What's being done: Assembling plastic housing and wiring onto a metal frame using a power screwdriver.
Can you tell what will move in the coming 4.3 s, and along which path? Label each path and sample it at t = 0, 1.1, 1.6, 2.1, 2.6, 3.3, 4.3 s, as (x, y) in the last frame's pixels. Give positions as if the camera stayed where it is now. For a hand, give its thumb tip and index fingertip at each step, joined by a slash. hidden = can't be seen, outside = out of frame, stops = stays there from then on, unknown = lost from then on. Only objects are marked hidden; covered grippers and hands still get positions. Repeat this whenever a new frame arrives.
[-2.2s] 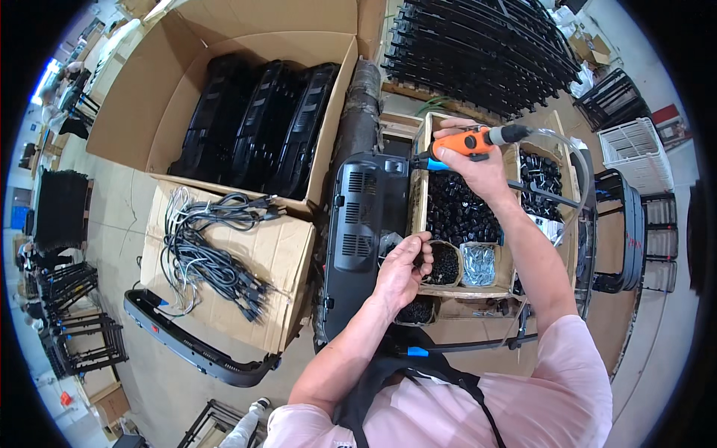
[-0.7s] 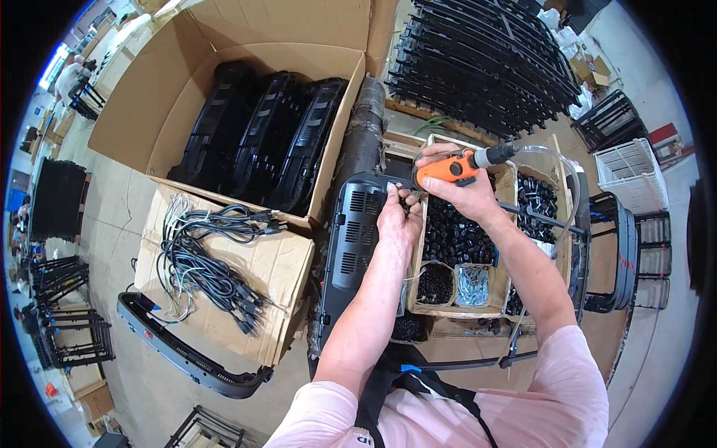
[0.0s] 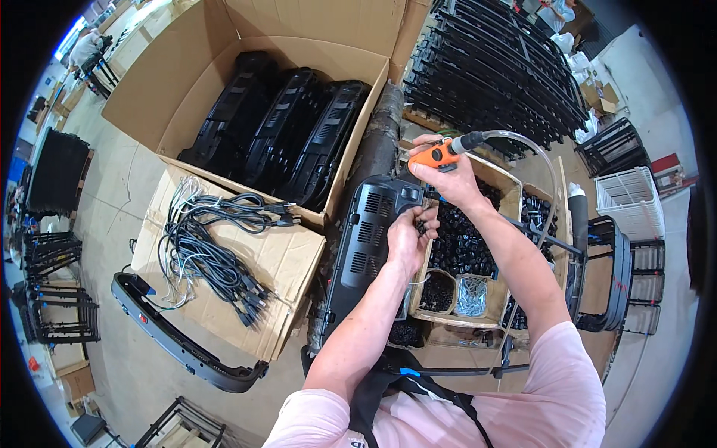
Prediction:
orange power screwdriver: (437, 156) (421, 152) (431, 175) (402, 177) (383, 173) (457, 220) (455, 374)
left hand: (405, 205)/(421, 209) (396, 213)/(407, 216) (367, 201)/(380, 200) (371, 206)/(386, 201) (398, 257)/(413, 257) (384, 297)/(396, 302) (427, 364)/(408, 354)
right hand: (416, 169)/(418, 145) (403, 169)/(404, 153) (409, 192)/(407, 160) (382, 191)/(381, 165) (364, 192)/(366, 177) (425, 233)/(432, 197) (456, 366)/(454, 363)

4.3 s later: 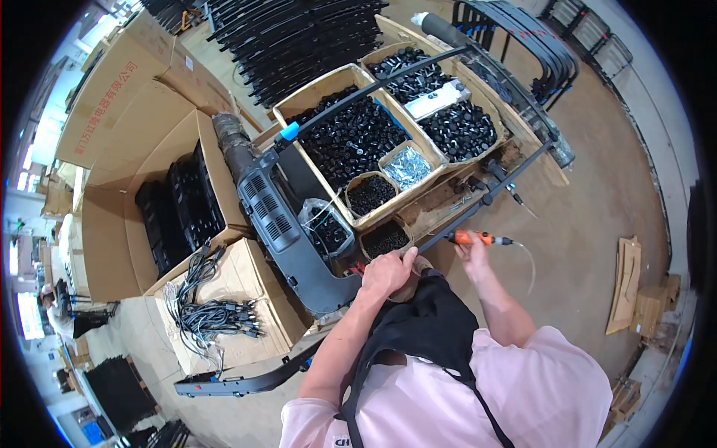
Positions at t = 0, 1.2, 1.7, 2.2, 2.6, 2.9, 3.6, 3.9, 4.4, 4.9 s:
orange power screwdriver: (473, 237) (431, 211) stops
metal frame with vented black housing: (282, 230) (286, 226) (268, 253) outside (194, 380) (267, 366) (270, 346) (266, 354) stops
left hand: (412, 250)/(399, 259) (407, 270)/(408, 267) (397, 288)/(403, 280) outside/(273, 445) (231, 447)/(228, 439) (236, 410)/(231, 408) (227, 374)/(218, 371) (240, 376)/(239, 377) (360, 374)/(364, 377) (350, 356)/(349, 354)
right hand: (469, 231)/(469, 230) (342, 95)/(349, 89) (329, 67)/(345, 61) outside/(177, 404) (366, 390)/(352, 384) (358, 372)/(350, 368) (344, 355)/(338, 348) (351, 352)/(357, 341) (418, 331)/(421, 323) (465, 271)/(465, 267)

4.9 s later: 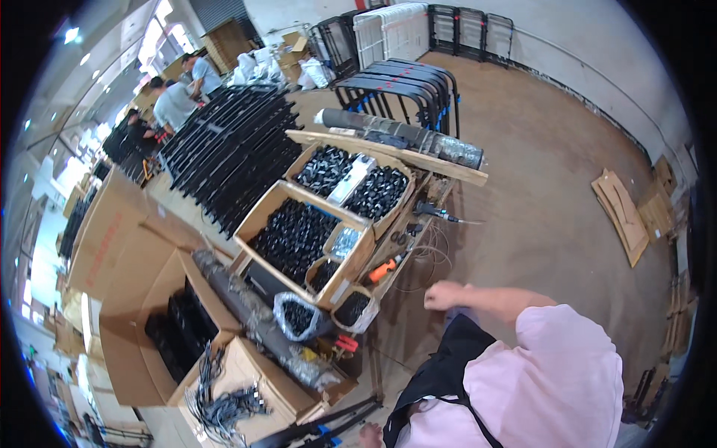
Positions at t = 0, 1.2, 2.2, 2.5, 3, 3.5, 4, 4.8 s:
black metal frame with blue clips: (414, 65) (448, 73) (497, 122) (462, 125) (359, 168) (341, 239) (352, 252) (360, 211)
black pneumatic drill: (431, 209) (431, 209) (431, 209) (431, 209) (431, 209) (431, 209) (425, 217) (479, 145)
left hand: (378, 428)/(378, 427) (431, 203)/(428, 206) (519, 106)/(522, 116) (491, 118)/(488, 127) (298, 290)/(302, 290) (285, 364)/(284, 369) (276, 372)/(263, 377) (435, 130)/(436, 131)
right hand: (429, 304)/(430, 302) (463, 84)/(468, 90) (517, 195)/(508, 199) (505, 192)/(498, 197) (500, 109)/(493, 112) (441, 167)/(440, 171) (427, 216)/(433, 208) (479, 151)/(483, 152)

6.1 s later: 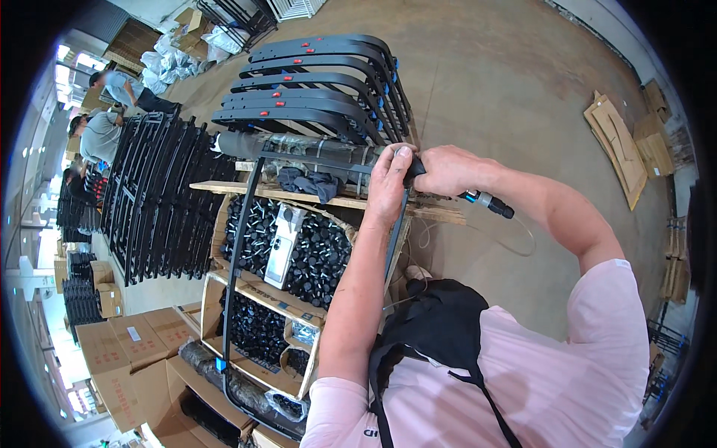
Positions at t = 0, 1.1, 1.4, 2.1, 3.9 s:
black pneumatic drill: (419, 168) (317, 153) (229, 141) (229, 141) (197, 269)
left hand: (404, 150)/(415, 149) (300, 131)/(313, 133) (216, 132)/(227, 130) (216, 133)/(226, 130) (178, 264)/(188, 260)
right hand: (424, 183)/(442, 190) (320, 170)/(341, 167) (234, 156)/(250, 151) (237, 148)/(250, 147) (204, 282)/(214, 273)

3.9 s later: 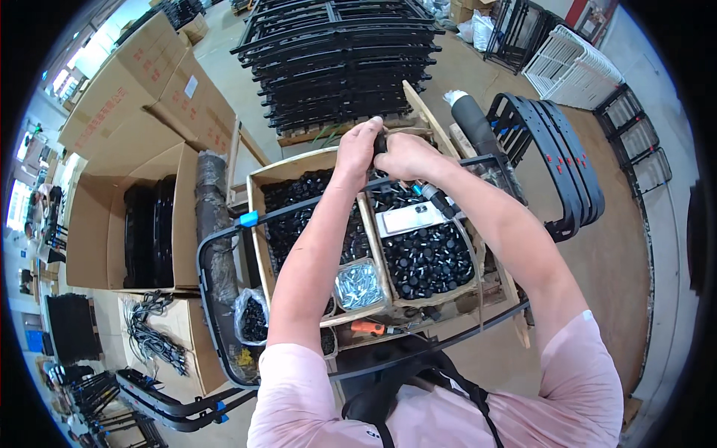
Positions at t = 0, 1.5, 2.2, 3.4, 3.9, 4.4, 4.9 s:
black pneumatic drill: (383, 146) (366, 156) (429, 250) (437, 370) (435, 367) (442, 378) (319, 337)
left hand: (378, 118)/(389, 130) (359, 132)/(372, 143) (428, 233)/(436, 231) (436, 370)/(444, 358) (437, 368)/(444, 357) (438, 386)/(444, 369) (300, 316)/(315, 317)
right hand: (385, 164)/(393, 169) (368, 177)/(375, 180) (434, 273)/(449, 269) (436, 383)/(446, 375) (434, 381)/(441, 372) (436, 395)/(443, 371) (335, 361)/(324, 328)

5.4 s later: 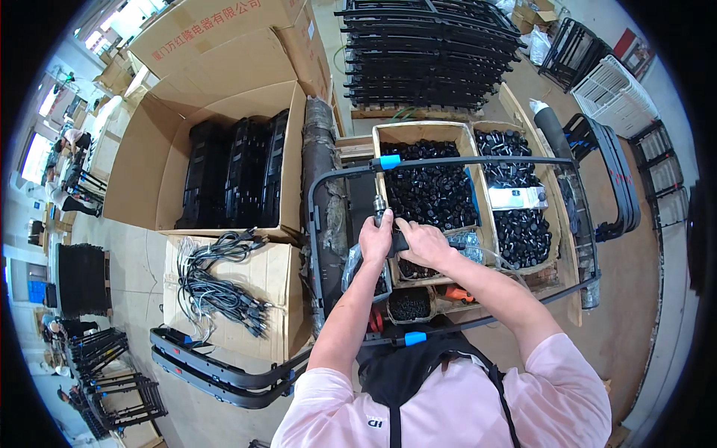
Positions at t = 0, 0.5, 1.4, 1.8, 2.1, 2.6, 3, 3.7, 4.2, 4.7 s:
black pneumatic drill: (389, 231) (385, 224) (385, 213) (384, 212) (383, 215) (383, 218) (398, 219) (399, 213) (400, 210) (399, 207)
left hand: (387, 211)/(382, 226) (386, 204)/(379, 219) (387, 200)/(370, 212) (388, 200)/(370, 211) (391, 203)/(367, 213) (389, 209)/(367, 217) (404, 209)/(382, 216) (404, 202)/(381, 210) (405, 198)/(380, 204) (405, 196)/(381, 201)
right hand: (404, 252)/(402, 223) (400, 244)/(401, 216) (394, 241)/(399, 202) (394, 240)/(394, 216) (394, 243)/(394, 219) (396, 247)/(396, 224) (411, 248)/(413, 218) (412, 241)/(415, 209) (413, 236)/(415, 201) (411, 234)/(410, 212)

